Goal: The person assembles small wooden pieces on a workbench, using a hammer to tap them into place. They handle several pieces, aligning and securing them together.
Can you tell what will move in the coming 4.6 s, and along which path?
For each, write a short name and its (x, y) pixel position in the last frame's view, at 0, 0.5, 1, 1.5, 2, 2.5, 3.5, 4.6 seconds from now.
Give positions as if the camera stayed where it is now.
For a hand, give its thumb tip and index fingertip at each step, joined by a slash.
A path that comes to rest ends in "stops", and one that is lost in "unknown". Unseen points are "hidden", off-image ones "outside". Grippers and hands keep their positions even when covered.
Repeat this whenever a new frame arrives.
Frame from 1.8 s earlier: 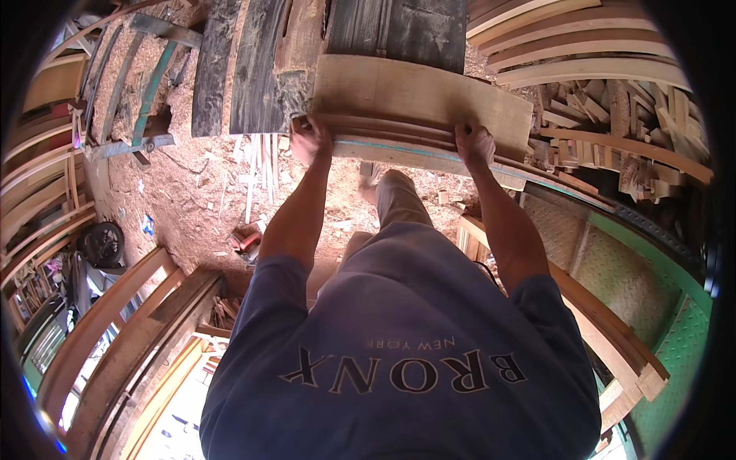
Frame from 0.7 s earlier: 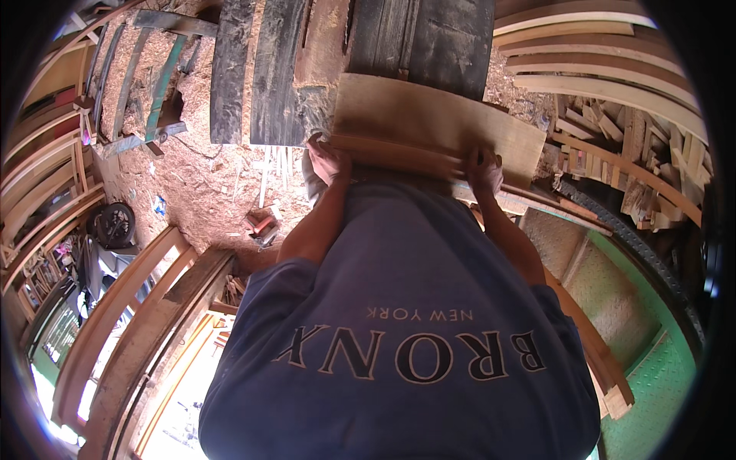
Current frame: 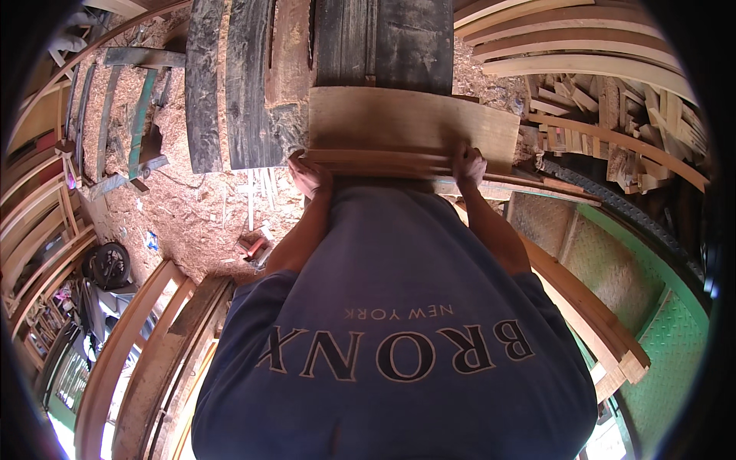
wooden crosscut sled with fence: (412, 138) (411, 135) (411, 135) (410, 135) (410, 136) (410, 137) (411, 48) (409, 23)
left hand: (302, 158)/(300, 151) (303, 155)/(300, 150) (309, 149)/(308, 149) (301, 159)/(306, 158) (303, 156)/(306, 153) (368, 180)/(360, 156) (378, 94)/(382, 55) (391, 71)/(385, 33)
right hand: (461, 143)/(462, 153) (468, 141)/(467, 149) (440, 154)/(450, 149) (449, 160)/(456, 158) (457, 157)/(457, 158) (445, 166)/(454, 151) (444, 100)/(445, 62) (442, 55)/(458, 38)

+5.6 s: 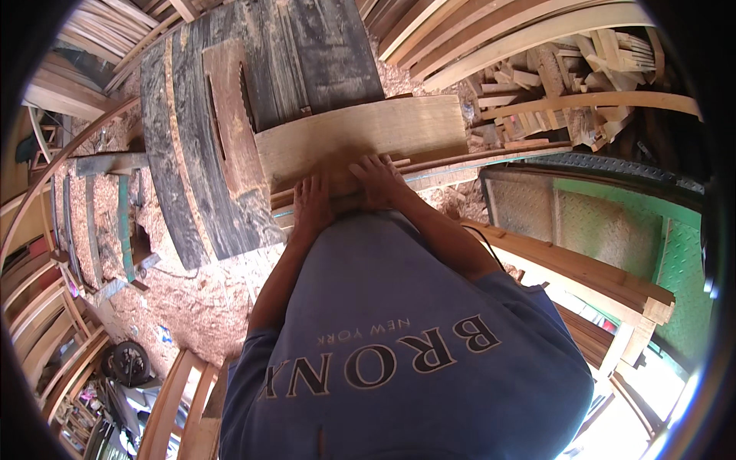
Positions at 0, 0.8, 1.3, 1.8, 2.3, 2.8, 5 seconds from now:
wooden crosscut sled with fence: (366, 147) (362, 165) (351, 166) (348, 162) (357, 160) (357, 160) hidden
long pale wooden strip: hidden hidden hidden (196, 197) (196, 197) (196, 197) (194, 282)
short brown wooden strip: hidden hidden hidden (212, 233) (212, 233) (212, 233) (207, 206)
left hand: (331, 200)/(325, 174) (340, 217)/(338, 186) (340, 225)/(333, 202) (295, 346)/(293, 345) (314, 324)/(309, 319) (304, 333)/(296, 335) (197, 318)/(195, 309)
right hand: (361, 202)/(353, 168) (371, 207)/(360, 175) (370, 205)/(359, 172) (365, 193)/(364, 161) (303, 300)/(296, 293) (282, 288)/(282, 283) (222, 215)/(214, 204)

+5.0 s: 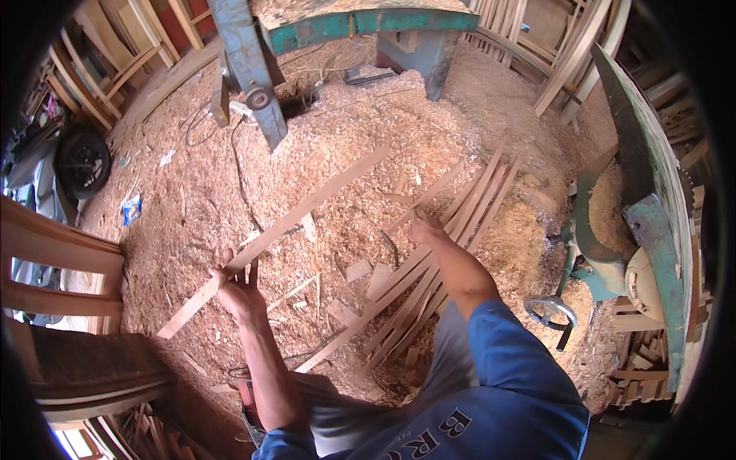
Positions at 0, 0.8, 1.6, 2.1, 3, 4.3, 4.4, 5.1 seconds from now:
long pale wooden strip: (276, 230) (272, 200) (281, 270) (260, 270) (227, 267) (255, 286) (252, 286) (197, 275)
short brown wooden strip: (428, 195) (452, 164) (308, 285) (275, 290) (216, 275) (264, 283) (260, 283) (231, 272)
left hand: (208, 270)/(222, 255) (189, 261)/(206, 249) (224, 247)/(242, 230) (192, 258)/(209, 252) (188, 270)/(195, 273) (254, 261)/(271, 264) (248, 262)/(268, 263) (221, 263)/(237, 256)
right hand: (409, 229)/(413, 208) (444, 142)/(445, 139) (293, 272)/(295, 249) (305, 302)/(310, 291) (348, 245)/(341, 216) (316, 294)/(306, 271) (314, 289)/(302, 268) (307, 284)/(295, 277)

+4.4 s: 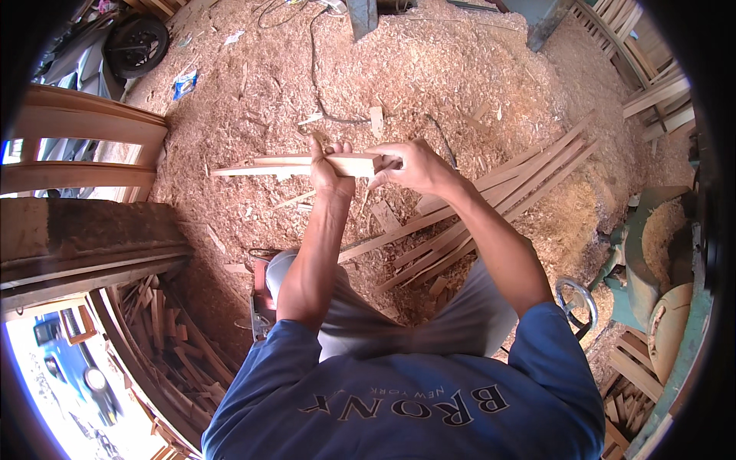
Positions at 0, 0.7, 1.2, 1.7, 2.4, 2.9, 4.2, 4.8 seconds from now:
long pale wooden strip: (299, 170) (255, 144) (222, 140) (240, 104) (243, 120) (242, 126) (263, 115) (277, 106)
short brown wooden strip: (316, 160) (284, 137) (261, 137) (263, 107) (261, 114) (258, 119) (287, 124) (308, 116)
pale wooden strip: hidden hidden hidden hidden hidden (501, 188) (557, 144) (339, 85)
long thin wooden slat: (437, 216) (437, 216) (437, 216) (442, 205) (429, 159) stops
long thin wooden slat: hidden hidden (487, 185) (448, 203) (413, 181) stops
left hand: (305, 141)/(326, 147) (279, 129)/(297, 127) (251, 139)/(280, 127) (282, 124)/(287, 108) (280, 124)/(286, 115) (271, 126)/(283, 115) (279, 118)/(296, 121) (304, 117)/(334, 109)
right hand: (371, 181)/(364, 157) (366, 174)/(354, 164) (426, 177)/(422, 170) (435, 202)/(433, 198) (431, 219)/(430, 217) (451, 194)/(450, 185) (590, 157)/(614, 117) (387, 127)/(376, 109)

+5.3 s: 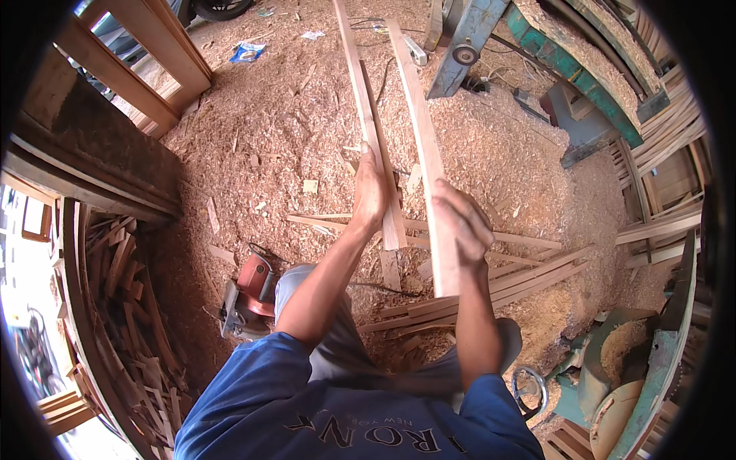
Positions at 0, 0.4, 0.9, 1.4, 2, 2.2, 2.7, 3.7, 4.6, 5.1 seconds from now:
long pale wooden strip: (363, 113) (386, 111) (342, 91) (380, 104) (288, 106) (280, 58) hidden hidden hidden hidden
short brown wooden strip: (384, 155) (395, 146) (367, 129) (401, 145) (371, 142) (359, 141) hidden hidden hidden hidden
pale wooden strip: (425, 144) (386, 151) (348, 119) (375, 85) (309, 90) (331, 42) hidden hidden hidden hidden
left hand: (370, 147)/(387, 160) (368, 153)/(402, 160) (398, 163)/(382, 154) (424, 179)/(396, 144) (379, 158)/(371, 151) (387, 198)/(376, 170) unknown
right hand: (433, 212)/(432, 198) (408, 212)/(394, 194) (437, 206)/(428, 177) (389, 220)/(423, 191) (379, 227)/(391, 207) (394, 258)/(415, 212) unknown

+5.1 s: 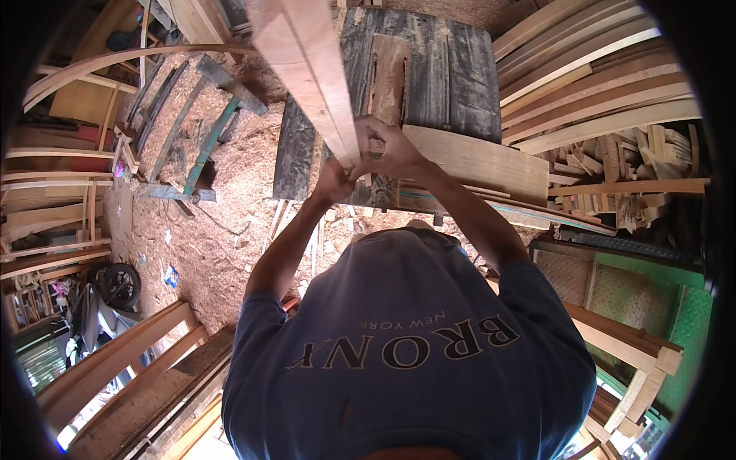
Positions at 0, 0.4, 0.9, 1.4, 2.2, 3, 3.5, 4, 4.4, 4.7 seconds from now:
long pale wooden strip: (313, 92) (254, 122) (358, 159) (382, 159) (410, 173) (413, 172) (411, 175) (412, 176) (411, 180) (413, 174)
pale wooden strip: (328, 75) (249, 115) (370, 154) (393, 157) (421, 173) (426, 172) (424, 175) (424, 176) (424, 178) (423, 170)
left hand: (364, 165)/(366, 154) (326, 115)/(323, 109) (348, 146)/(349, 141) (353, 152)/(354, 149) (365, 159)/(367, 155) (378, 163)/(373, 156) (371, 165)/(371, 159) (376, 166)/(373, 164) (363, 175)/(355, 177) (435, 194)/(436, 173)
right hand: (354, 166)/(352, 129) (390, 173)/(393, 129) (452, 171)/(449, 147) (463, 174)/(460, 158) (458, 171)/(455, 170) (457, 181)/(457, 172) (453, 183)/(456, 171) (454, 185)/(457, 171) (463, 183)/(467, 169) (468, 184)/(469, 170)

